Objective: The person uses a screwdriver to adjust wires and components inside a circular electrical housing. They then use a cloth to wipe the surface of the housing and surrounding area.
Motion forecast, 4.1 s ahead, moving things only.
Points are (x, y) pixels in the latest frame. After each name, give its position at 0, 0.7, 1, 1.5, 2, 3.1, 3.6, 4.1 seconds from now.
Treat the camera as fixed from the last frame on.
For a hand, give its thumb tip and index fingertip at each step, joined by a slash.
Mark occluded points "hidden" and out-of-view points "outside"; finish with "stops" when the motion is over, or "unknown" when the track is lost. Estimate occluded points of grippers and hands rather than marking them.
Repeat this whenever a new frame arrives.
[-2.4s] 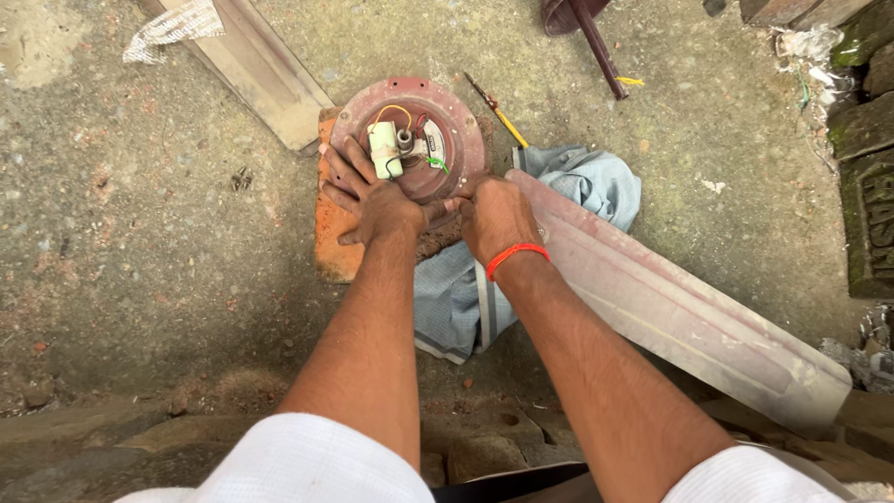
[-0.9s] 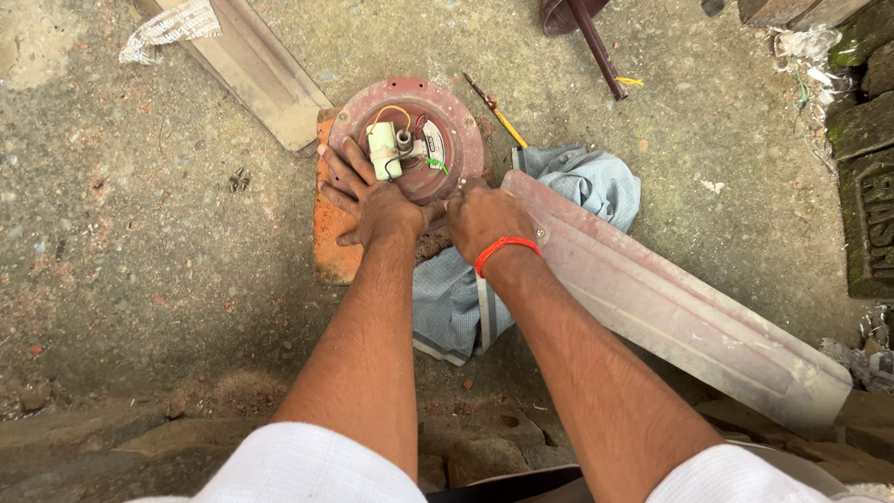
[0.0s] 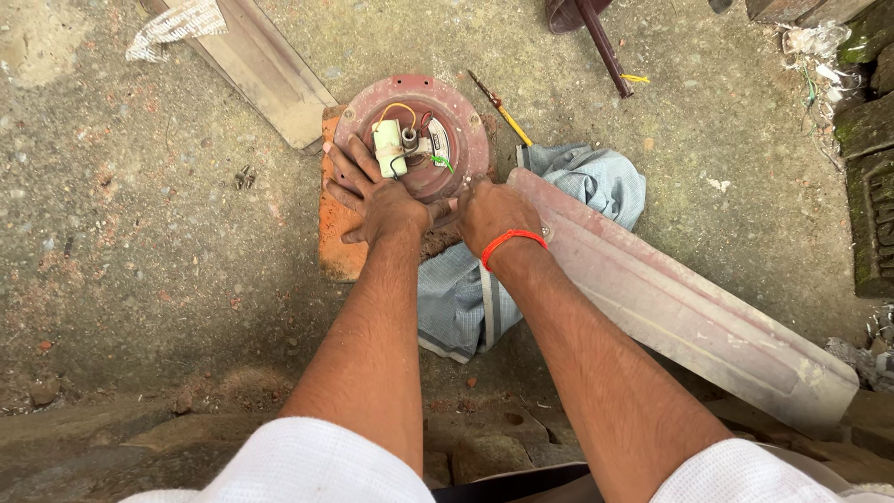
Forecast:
right hand: (455, 205)/(476, 210) (481, 190)/(473, 178) (473, 182)/(484, 183) (473, 175)/(496, 169) (474, 180)/(485, 187) (485, 197)/(489, 190) (475, 180)/(491, 181) (484, 195)/(489, 194)

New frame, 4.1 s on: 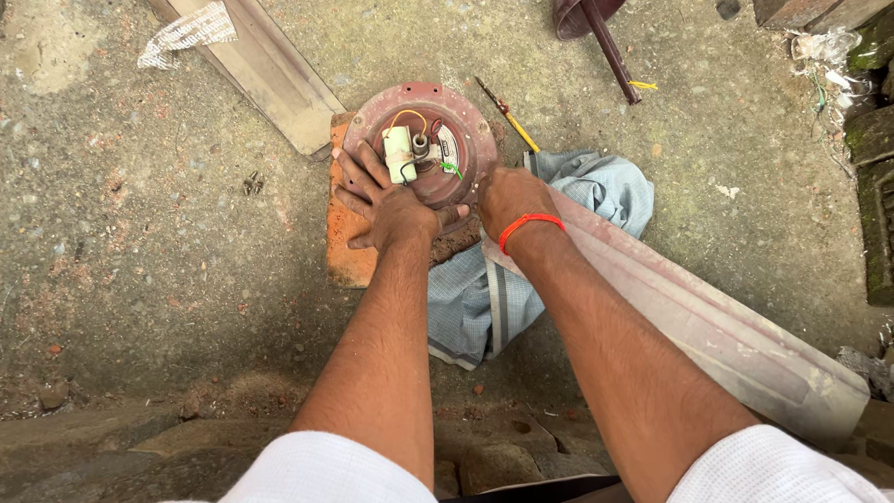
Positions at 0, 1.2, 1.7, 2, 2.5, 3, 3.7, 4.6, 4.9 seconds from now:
left hand: (471, 215)/(358, 143) (474, 216)/(359, 147) (472, 222)/(363, 146) (474, 224)/(364, 146) (477, 218)/(365, 146) (474, 218)/(360, 147) (475, 224)/(361, 149) (456, 220)/(361, 158) (446, 214)/(361, 150)
right hand: (493, 202)/(497, 201) (484, 207)/(495, 208) (499, 217)/(501, 205) (497, 216)/(499, 206) (483, 187)/(506, 186) (488, 207)/(506, 186) (498, 214)/(498, 205) (473, 207)/(493, 203) (484, 211)/(496, 187)

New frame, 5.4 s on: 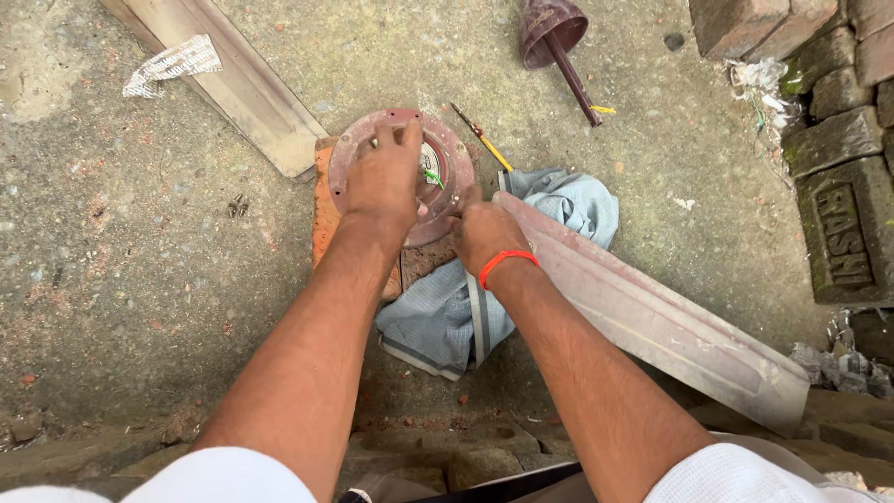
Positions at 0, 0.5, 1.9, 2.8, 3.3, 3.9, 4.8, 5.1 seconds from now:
yellow-sleeved screwdriver shaft: (493, 151) (493, 151) (493, 151) (493, 151) (493, 151) (493, 151) (493, 151) (476, 155)
left hand: (416, 213)/(410, 133) (395, 207)/(399, 143) (402, 225)/(394, 148) (406, 227)/(394, 148) (396, 216)/(399, 149) (388, 182)/(392, 151) (380, 203)/(387, 132) (381, 211)/(390, 127)
right hand: (455, 222)/(473, 207) (451, 225)/(468, 209) (454, 210)/(471, 226) (465, 194)/(480, 204) (473, 207)/(463, 198) (459, 198)/(463, 200) (494, 164)/(494, 162) (497, 159)/(481, 147)

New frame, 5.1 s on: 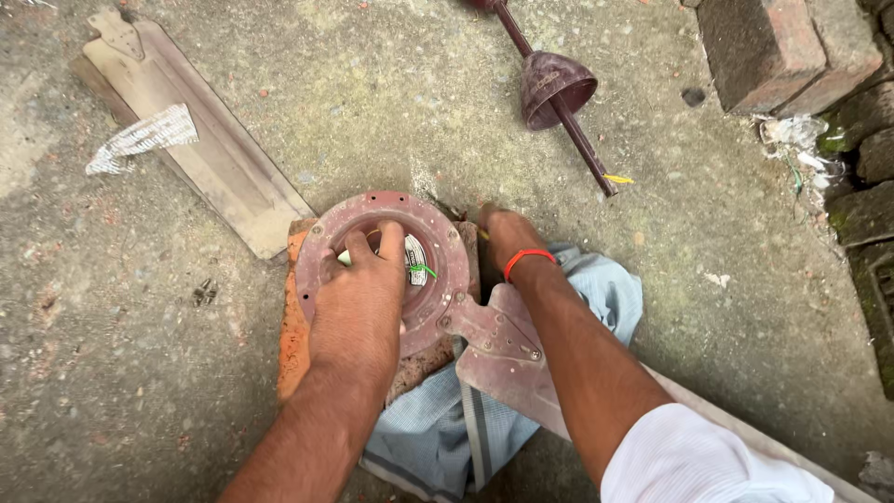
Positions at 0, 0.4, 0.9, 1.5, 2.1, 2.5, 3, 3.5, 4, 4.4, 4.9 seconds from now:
yellow-sleeved screwdriver shaft: (479, 232) (460, 176) (493, 163) (613, 293) (434, 427) (369, 413) (472, 433) (470, 357) (469, 279) (606, 209) (426, 273)
green screwdriver handle: hidden hidden hidden (461, 324) (300, 403) (198, 453) (426, 441) outside (356, 441) (325, 373) (286, 288)
left hand: (366, 323)/(377, 230) (369, 305)/(379, 242) (387, 291)/(388, 249) (379, 287)/(389, 221) (376, 430)/(384, 411) (303, 424)/(316, 401) (468, 448)/(456, 418) (424, 400)/(431, 452) (450, 349)/(444, 375) (545, 425)/(555, 468) (301, 297)/(268, 227)
right hand: (503, 236)/(485, 222) (486, 200)/(454, 169) (502, 177)/(500, 172) (637, 246)/(630, 227) (524, 359)/(527, 317) (557, 342)/(565, 290) (494, 332)/(472, 339) (475, 329)/(447, 316) (456, 303)/(443, 302) (594, 227)/(566, 226) (499, 294)/(482, 264)

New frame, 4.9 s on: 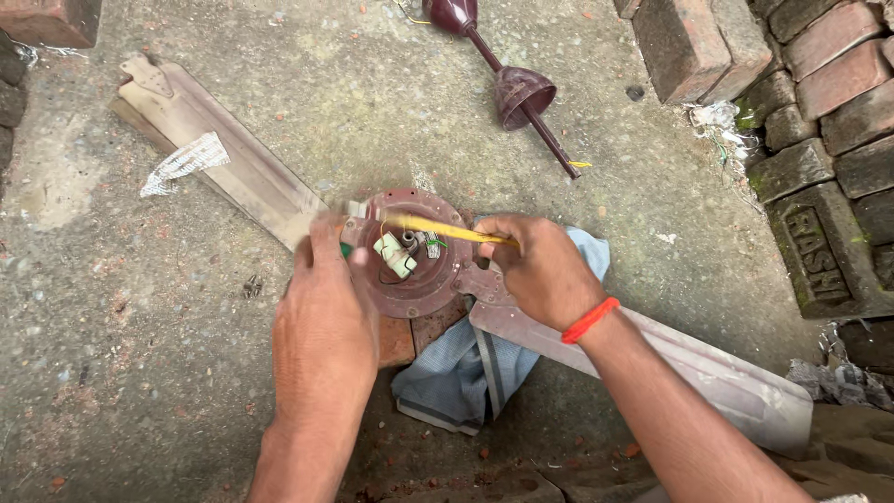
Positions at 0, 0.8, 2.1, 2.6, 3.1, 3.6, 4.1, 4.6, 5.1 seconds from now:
yellow-sleeved screwdriver shaft: (444, 229) (495, 246) (520, 169) (524, 159) (521, 164) (525, 153) (527, 147) (502, 164) (459, 190)
green screwdriver handle: (346, 251) (399, 407) (428, 319) (435, 306) (426, 301) (427, 300) (428, 297) (437, 296) (471, 349)
left hand: (359, 255)/(329, 211) (422, 295)/(432, 318) (441, 333)/(427, 280) (446, 322)/(439, 289) (463, 298)/(433, 282) (455, 298)/(423, 280) (449, 300)/(437, 302) (453, 299)/(449, 297) (473, 307)/(493, 322)
right hand: (492, 249)/(476, 230) (496, 215)/(522, 225) (471, 226)/(458, 238) (470, 222)/(458, 236) (465, 229)/(471, 215) (471, 224)/(465, 215) (472, 221)/(470, 211) (460, 241)/(454, 232) (457, 254)/(448, 250)

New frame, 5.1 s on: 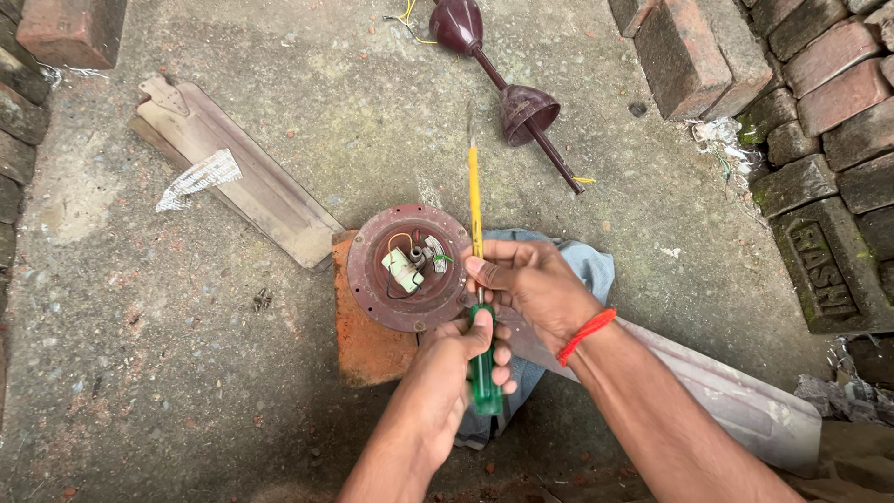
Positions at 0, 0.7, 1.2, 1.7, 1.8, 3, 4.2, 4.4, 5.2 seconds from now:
yellow-sleeved screwdriver shaft: (475, 204) (423, 273) (436, 300) (513, 339) (515, 336) (515, 322) (510, 328) (506, 331) (495, 336)
green screwdriver handle: (483, 361) (507, 335) (544, 316) (634, 274) (650, 270) (590, 258) (583, 266) (576, 270) (540, 273)
left hand: (487, 319)/(506, 335) (487, 303)/(515, 319) (462, 278)/(491, 288) (461, 296)/(435, 271) (460, 312)/(429, 271) (421, 366)/(417, 317) (420, 353)/(421, 305) (423, 353)/(422, 307) (416, 370)/(420, 321)
right hand: (471, 266)/(462, 262) (494, 376)/(493, 326) (548, 312)/(544, 284) (641, 250)/(674, 200) (652, 241)/(684, 196) (583, 242)/(594, 199) (574, 254)/(582, 210) (565, 258)/(573, 215) (539, 265)/(535, 224)

